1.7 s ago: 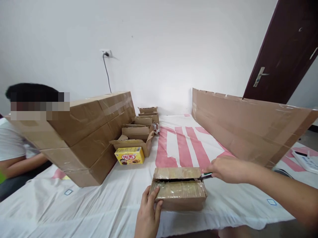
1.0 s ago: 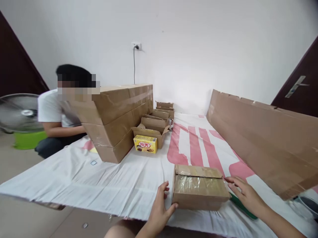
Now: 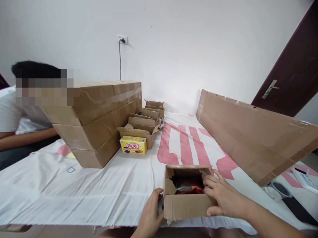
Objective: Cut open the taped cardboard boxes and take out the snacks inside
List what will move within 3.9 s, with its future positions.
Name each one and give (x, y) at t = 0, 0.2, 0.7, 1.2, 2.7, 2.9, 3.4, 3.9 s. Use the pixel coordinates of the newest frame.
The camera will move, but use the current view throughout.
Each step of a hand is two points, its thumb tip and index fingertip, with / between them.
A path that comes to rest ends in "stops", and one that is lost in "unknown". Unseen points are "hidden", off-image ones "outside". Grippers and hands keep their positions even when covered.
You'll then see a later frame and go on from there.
small taped cardboard box: (189, 192) (189, 190) (193, 191) (193, 192) (191, 185) (191, 185) (192, 188) (191, 193)
left hand: (165, 207)/(165, 191) (164, 206)/(165, 191) (164, 205)/(166, 194) (178, 190)/(181, 190) (163, 179)/(171, 186) (161, 179)/(175, 171) (172, 192)/(167, 169) (170, 199)/(167, 177)
right hand: (207, 218)/(206, 200) (210, 216)/(203, 188) (217, 184)/(212, 176) (221, 188)/(218, 178) (218, 187)/(214, 181) (219, 187)/(214, 181) (213, 187)/(206, 180) (204, 194)/(204, 197)

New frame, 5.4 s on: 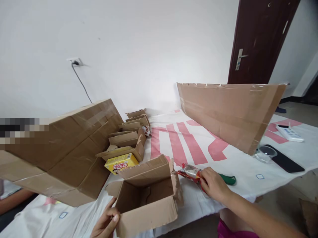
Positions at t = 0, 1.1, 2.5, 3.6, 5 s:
small taped cardboard box: (146, 197) (147, 184) (157, 151) stops
red snack bag: (194, 176) (193, 184) (192, 180) (178, 185) (162, 175)
left hand: (118, 212)/(118, 219) (144, 203)/(153, 183) (169, 187)/(171, 180) (173, 192)/(169, 184) (151, 181)/(148, 174)
right hand: (203, 179)/(201, 181) (200, 221)/(192, 186) (204, 192)/(203, 194) (192, 191)/(190, 177) (176, 175)/(175, 169)

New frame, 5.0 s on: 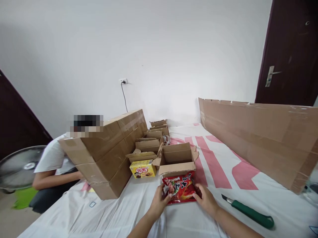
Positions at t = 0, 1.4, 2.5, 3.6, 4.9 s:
small taped cardboard box: (177, 161) (178, 160) (179, 158) (185, 167) (188, 170)
left hand: (169, 192)/(166, 184) (165, 159)/(166, 155) (169, 153)/(168, 151) (164, 146)/(163, 146) (178, 191)/(178, 192)
right hand: (194, 193)/(193, 185) (195, 194)/(193, 190) (195, 194)/(193, 190) (178, 170)/(179, 167) (183, 194)/(182, 193)

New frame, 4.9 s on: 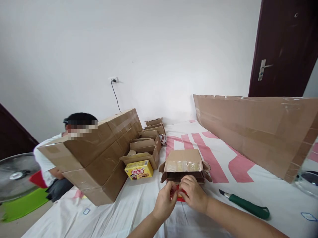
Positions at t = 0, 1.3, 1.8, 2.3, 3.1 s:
small taped cardboard box: (184, 169) (175, 171) (137, 195) (134, 185) (134, 185)
red snack bag: (179, 193) (179, 208) (184, 218) stops
left hand: (175, 191)/(176, 193) (159, 177)/(164, 174) (118, 204)/(117, 197) (134, 223)/(134, 213) (153, 205)/(154, 195)
right hand: (180, 194)/(179, 192) (195, 209)/(193, 212) (199, 218)/(201, 225) stops

